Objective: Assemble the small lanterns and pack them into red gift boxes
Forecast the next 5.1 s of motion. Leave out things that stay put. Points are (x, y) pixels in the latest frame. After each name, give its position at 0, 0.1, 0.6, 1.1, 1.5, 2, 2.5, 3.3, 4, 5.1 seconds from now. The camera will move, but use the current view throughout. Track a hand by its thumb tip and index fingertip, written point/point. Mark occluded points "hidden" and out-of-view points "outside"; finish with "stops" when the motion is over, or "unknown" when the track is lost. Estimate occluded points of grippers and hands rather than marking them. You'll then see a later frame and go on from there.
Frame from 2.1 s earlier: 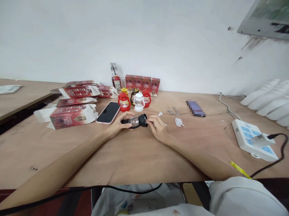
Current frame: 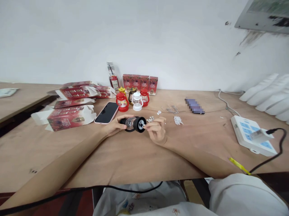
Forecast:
silver button battery: hidden hidden hidden hidden hidden (151, 120) (143, 121) (143, 123) hidden hidden
left hand: (128, 128)/(134, 117) (128, 129)/(134, 118) (128, 131)/(135, 118) (125, 124)/(131, 114) (126, 125)/(132, 115) (127, 126)/(134, 115) (127, 126)/(133, 116) (128, 126)/(134, 116) (128, 125)/(134, 116) (140, 130)/(138, 118)
right hand: (147, 126)/(147, 131) (147, 127)/(146, 131) (149, 127)/(145, 131) (150, 120)/(146, 117) (149, 120)/(146, 121) (152, 120)/(151, 122) (146, 122)/(147, 124) (145, 126)/(146, 126) (141, 130)/(144, 126) (148, 133)/(147, 127)

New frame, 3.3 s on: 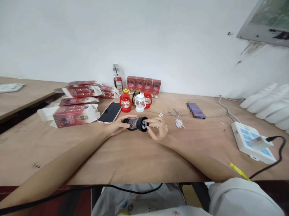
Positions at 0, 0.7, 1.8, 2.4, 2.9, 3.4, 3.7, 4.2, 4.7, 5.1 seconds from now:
white battery cover: hidden hidden hidden hidden hidden (146, 123) (144, 125) (144, 127) (144, 126) (145, 131)
left hand: (130, 127)/(137, 117) (131, 125)/(136, 116) (142, 131)/(141, 119) (137, 128)/(137, 117) (138, 129)/(139, 118) (139, 129)/(138, 117) (139, 129)/(138, 118) stops
right hand: (148, 127)/(149, 127) (143, 130)/(146, 127) (150, 134)/(149, 128) (176, 125)/(175, 122) (172, 121)/(171, 120) (151, 127)/(146, 124) (147, 130)/(145, 130) (146, 131)/(145, 133) (147, 129)/(145, 130) (144, 132)/(143, 124)

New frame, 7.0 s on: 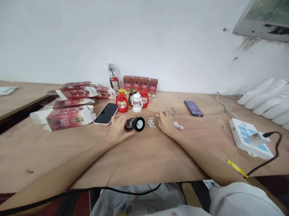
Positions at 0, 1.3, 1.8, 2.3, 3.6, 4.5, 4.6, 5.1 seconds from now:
black mini lantern: (135, 124) (136, 125) (136, 125) (137, 127) stops
white battery cover: (140, 124) (141, 126) (141, 126) (141, 128) (143, 131) stops
left hand: (134, 128)/(133, 118) (135, 129)/(135, 119) (135, 129)/(135, 119) (136, 132)/(137, 121) (137, 133)/(137, 122) stops
right hand: (160, 119)/(157, 114) (159, 118)/(155, 118) (161, 119)/(156, 120) (155, 121)/(150, 121) (148, 129)/(146, 129) (148, 127)/(146, 129) (148, 128)/(145, 130) (146, 129)/(144, 125)

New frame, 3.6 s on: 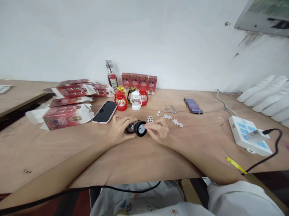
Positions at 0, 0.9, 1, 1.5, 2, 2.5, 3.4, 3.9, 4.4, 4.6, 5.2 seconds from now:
black mini lantern: (136, 128) (136, 128) (136, 128) (136, 128) (136, 127) (132, 124) (128, 115) (127, 115) (130, 117) (132, 119) (132, 119)
white battery cover: (142, 129) (144, 128) (143, 129) (144, 130) (144, 129) (137, 123) hidden hidden hidden hidden hidden
thin wire lantern handle: hidden hidden hidden hidden hidden hidden (153, 116) (141, 134) (145, 121) stops
left hand: (136, 131)/(136, 120) (135, 130)/(137, 120) (135, 130)/(137, 120) (135, 130)/(137, 122) (135, 131)/(136, 120) (133, 128)/(132, 118) (128, 115)/(124, 110) (127, 114)/(124, 109) (129, 115)/(125, 111) (132, 117)/(129, 112) (133, 118)/(129, 112)
right hand: (147, 127)/(145, 127) (147, 126)/(144, 127) (147, 126)/(144, 128) (145, 128)/(143, 124) (153, 118)/(150, 113) (174, 111)/(172, 106) (153, 114)/(151, 112) (139, 142)/(136, 127) (144, 129)/(147, 113) stops

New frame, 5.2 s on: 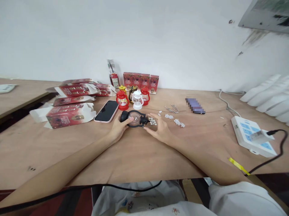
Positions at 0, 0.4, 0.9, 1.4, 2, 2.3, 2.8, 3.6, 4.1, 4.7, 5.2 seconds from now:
red gift box: (68, 116) (68, 116) (68, 116) (68, 116) (68, 116) (68, 116) (68, 116) (68, 116) (68, 116) (61, 117) (53, 128)
left hand: (135, 117)/(131, 112) (134, 116)/(134, 113) (134, 116)/(135, 114) (133, 118)/(133, 114) (132, 116)/(132, 113) (137, 121)/(129, 115) (137, 126)/(134, 118) (140, 126)/(132, 113) (109, 114)/(109, 100) (93, 113)/(86, 104) (82, 103)/(76, 102)
right hand: (146, 128)/(149, 113) (146, 128)/(149, 114) (145, 129)/(149, 113) (145, 130)/(148, 114) (146, 128)/(145, 114) (150, 124)/(148, 114) (154, 122)/(146, 118) (140, 139)/(136, 137) (145, 131)/(144, 127) (146, 130)/(145, 129) (144, 132)/(141, 131)

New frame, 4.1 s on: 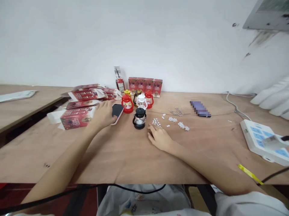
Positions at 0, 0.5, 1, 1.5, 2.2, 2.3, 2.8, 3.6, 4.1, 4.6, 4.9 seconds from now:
red gift box: (77, 118) (73, 119) (66, 129) (101, 100) (105, 109) (106, 111) (110, 114) (113, 116) (116, 115) stops
left hand: (115, 116)/(115, 103) (100, 116)/(94, 108) (91, 107)/(86, 106) (96, 99)/(95, 96) unknown
right hand: (149, 133)/(147, 130) (150, 132)/(148, 131) (148, 134)/(145, 134) (148, 135)/(143, 131) (132, 124)/(128, 112) (124, 117)/(124, 99) (125, 115)/(123, 104) (129, 117)/(121, 110) (131, 113)/(123, 108) (126, 120)/(124, 109) (129, 113)/(125, 107)

